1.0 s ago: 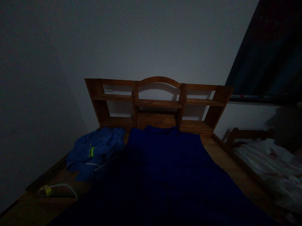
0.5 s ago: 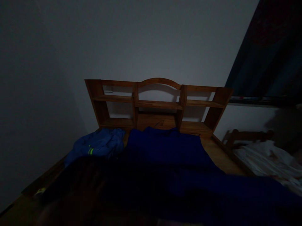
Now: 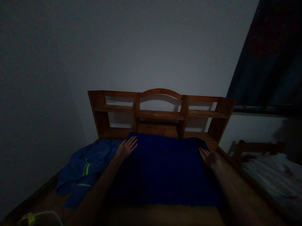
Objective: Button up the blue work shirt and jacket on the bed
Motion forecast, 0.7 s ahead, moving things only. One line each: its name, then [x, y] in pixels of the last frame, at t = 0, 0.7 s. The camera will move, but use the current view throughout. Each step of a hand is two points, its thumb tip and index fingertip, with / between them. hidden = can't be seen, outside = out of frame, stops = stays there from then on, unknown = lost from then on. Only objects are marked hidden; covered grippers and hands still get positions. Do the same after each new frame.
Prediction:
right hand: [208, 151]/[204, 148] [201, 146]/[202, 143]

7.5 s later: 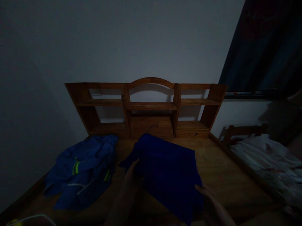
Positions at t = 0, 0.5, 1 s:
dark navy blue garment: [165, 173] [170, 167] [166, 173]
left hand: [141, 158]/[144, 154] [146, 145]/[147, 142] [131, 156]/[118, 148]
right hand: [196, 184]/[189, 180] [201, 168]/[194, 165] [197, 187]/[201, 177]

